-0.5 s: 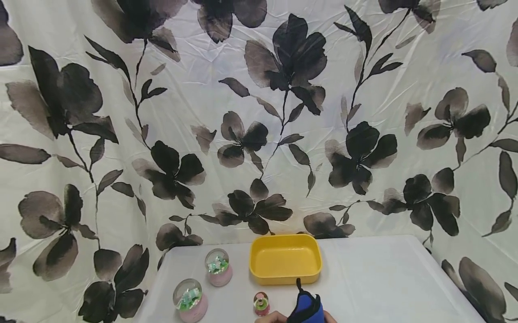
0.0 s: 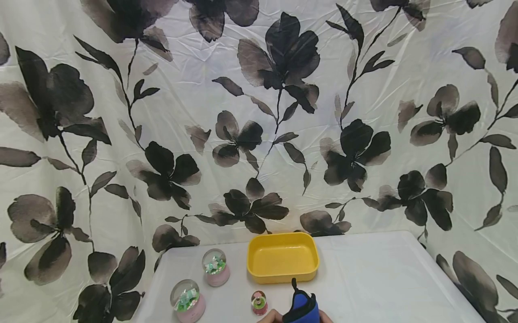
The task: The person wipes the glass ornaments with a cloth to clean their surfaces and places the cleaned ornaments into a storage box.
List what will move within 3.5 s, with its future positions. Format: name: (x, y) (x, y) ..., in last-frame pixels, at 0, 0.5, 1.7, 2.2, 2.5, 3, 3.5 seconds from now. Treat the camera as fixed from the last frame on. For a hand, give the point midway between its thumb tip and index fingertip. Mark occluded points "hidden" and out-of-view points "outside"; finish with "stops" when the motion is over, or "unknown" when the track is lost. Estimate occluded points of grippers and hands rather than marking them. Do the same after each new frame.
blue cloth with black trim: hidden (301, 317) hidden hidden hidden (303, 304) (300, 311)
small snow globe with pink base: hidden hidden (277, 306) (278, 312) (279, 315) (278, 314) (281, 322)

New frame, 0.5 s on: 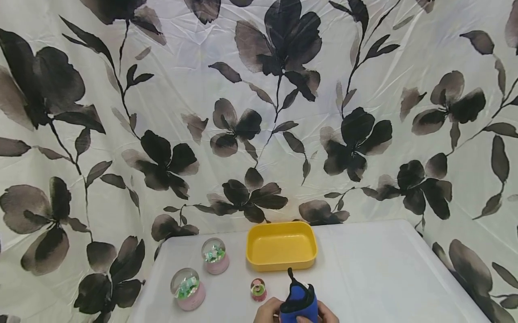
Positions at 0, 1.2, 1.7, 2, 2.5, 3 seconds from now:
blue cloth with black trim: (299, 305) hidden hidden hidden (302, 294) (299, 300)
small snow globe with pink base: hidden (276, 295) (277, 301) (278, 304) (277, 303) (280, 311)
left hand: (279, 311) (270, 291) unknown

